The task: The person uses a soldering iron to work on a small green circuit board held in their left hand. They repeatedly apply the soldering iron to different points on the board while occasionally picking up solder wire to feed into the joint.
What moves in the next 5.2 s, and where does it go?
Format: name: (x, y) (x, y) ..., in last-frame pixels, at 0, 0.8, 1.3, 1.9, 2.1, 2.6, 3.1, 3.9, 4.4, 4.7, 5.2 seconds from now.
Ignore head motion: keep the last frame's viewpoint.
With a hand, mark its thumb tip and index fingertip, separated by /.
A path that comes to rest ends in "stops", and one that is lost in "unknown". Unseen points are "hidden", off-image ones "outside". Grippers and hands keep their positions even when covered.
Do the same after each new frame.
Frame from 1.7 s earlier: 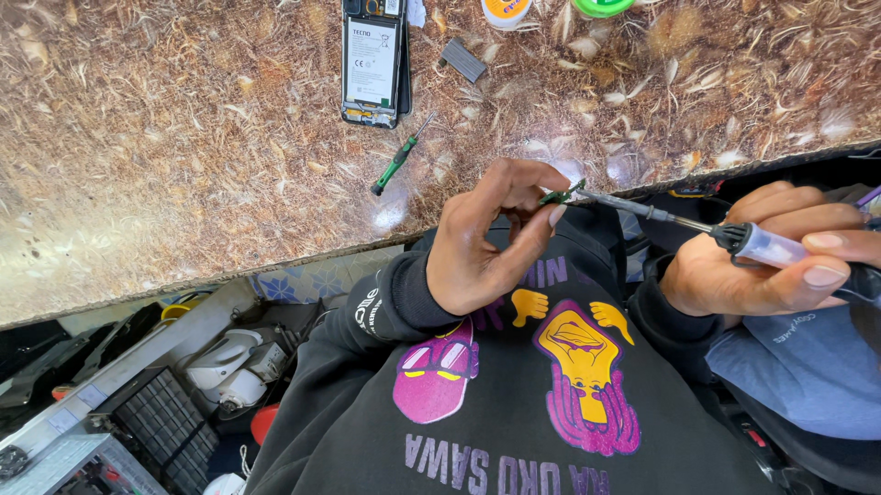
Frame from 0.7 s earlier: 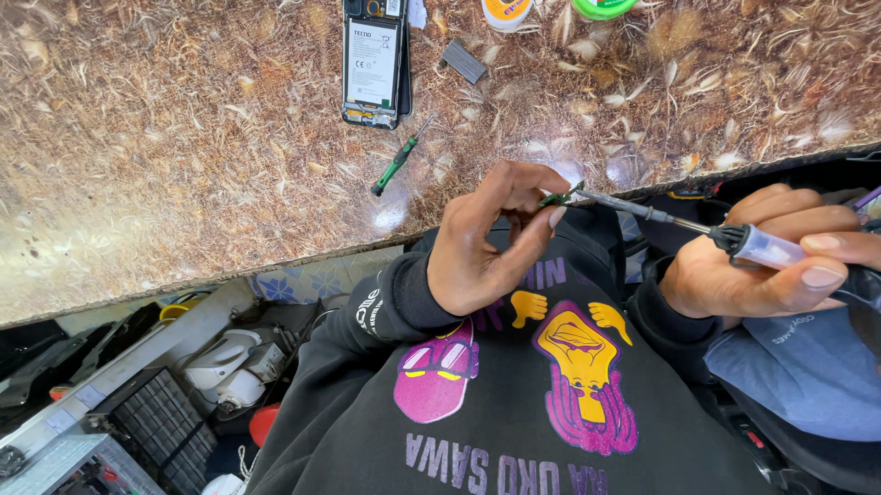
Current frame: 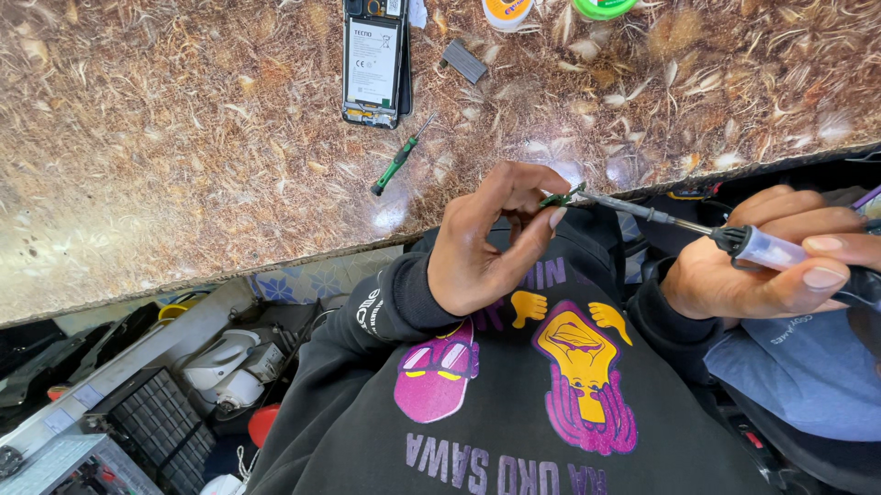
small green circuit board: (562, 198) (564, 196) (563, 197) (564, 198) (564, 199) (564, 199) (561, 202) (524, 98) (525, 104) stops
soldering iron: (757, 247) (761, 248) (761, 249) (757, 249) (759, 251) (757, 250) (789, 279) (788, 238) (783, 215) (790, 212) (788, 203)
solder wire spool with orange label: (508, 8) (508, 8) (508, 8) (508, 8) (508, 8) (508, 8) (508, 8) (508, 8) (508, 8) (508, 8) (492, 27)
left hand: (557, 214)/(560, 190) (558, 212)/(563, 190) (557, 214)/(563, 192) (558, 214)/(563, 192) (557, 213)/(562, 194) (557, 215)/(562, 193) (551, 211)/(563, 196) (529, 102)/(526, 92) (522, 109)/(517, 73) (522, 33)/outside (511, 57)/outside
right hand: (822, 253)/(794, 255) (830, 252)/(801, 254) (827, 253)/(797, 256) (823, 252)/(796, 257) (827, 256)/(796, 262) (826, 255)/(798, 259) (865, 296)/(810, 292) (855, 240)/(823, 261) (853, 207)/(813, 249) (858, 207)/(821, 236) (850, 192)/(821, 234)

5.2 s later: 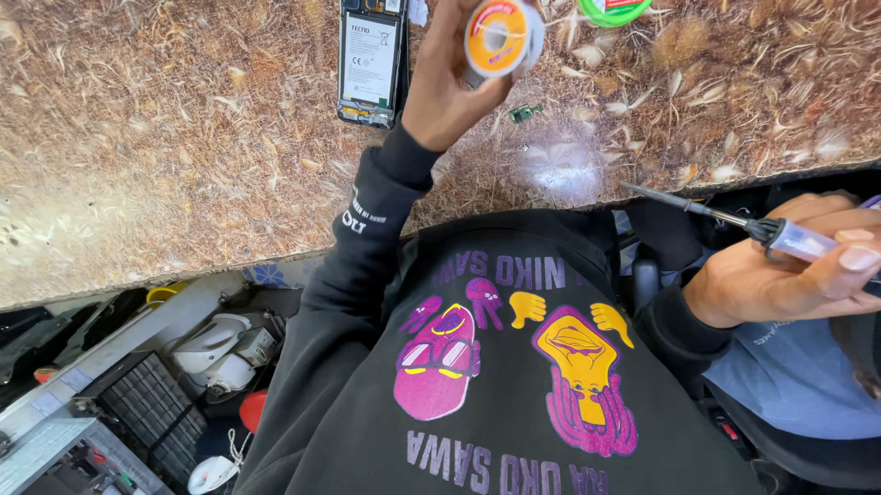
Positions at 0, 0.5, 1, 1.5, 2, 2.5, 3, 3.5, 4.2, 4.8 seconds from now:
soldering iron: (791, 238) (754, 215) (706, 175) (652, 130) (636, 123) stops
solder wire spool with orange label: (501, 37) (458, 170) hidden hidden hidden hidden hidden hidden hidden (434, 153)
left hand: (519, 68)/(502, 4) (471, 169)/(471, 144) (494, 152)/(484, 152) (507, 120)/(500, 125) (505, 122)/(500, 125) (506, 121)/(501, 124) (508, 121)/(501, 122) (509, 120)/(501, 122) (504, 118)/(498, 121) (521, 118)/(512, 108)
right hand: (855, 236)/(821, 269) (804, 210)/(794, 219) (748, 172)/(776, 155) (694, 117)/(689, 127) (675, 109)/(669, 119) (663, 109)/(662, 119) stops

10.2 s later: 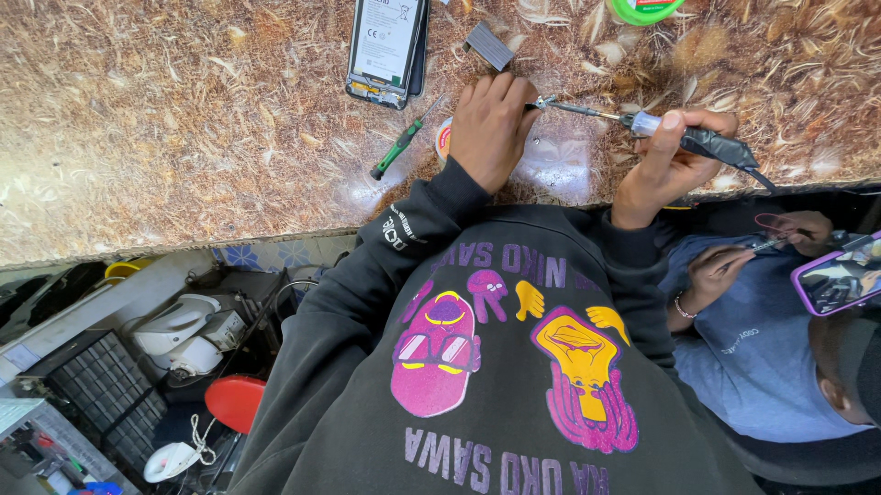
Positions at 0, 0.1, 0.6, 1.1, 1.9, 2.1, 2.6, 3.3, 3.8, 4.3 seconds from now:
soldering iron: (644, 124) (643, 124) (641, 123) (642, 124) (646, 124) (646, 125) (683, 130) (686, 138) (665, 135) (651, 127)
left hand: (538, 109)/(528, 102) (538, 110)/(528, 103) (537, 108)/(529, 103) (538, 108)/(529, 103) (539, 108)/(528, 103) (538, 108)/(528, 103) (531, 122)/(519, 86) (514, 116)/(516, 109) stops
right hand: (682, 115)/(680, 126) (682, 116)/(681, 127) (678, 115)/(679, 124) (679, 118)/(681, 127) (681, 117)/(681, 126) (682, 117)/(683, 126) (726, 127)/(718, 134) (730, 135)/(724, 139) (705, 131)/(698, 137) (689, 115)/(687, 114)

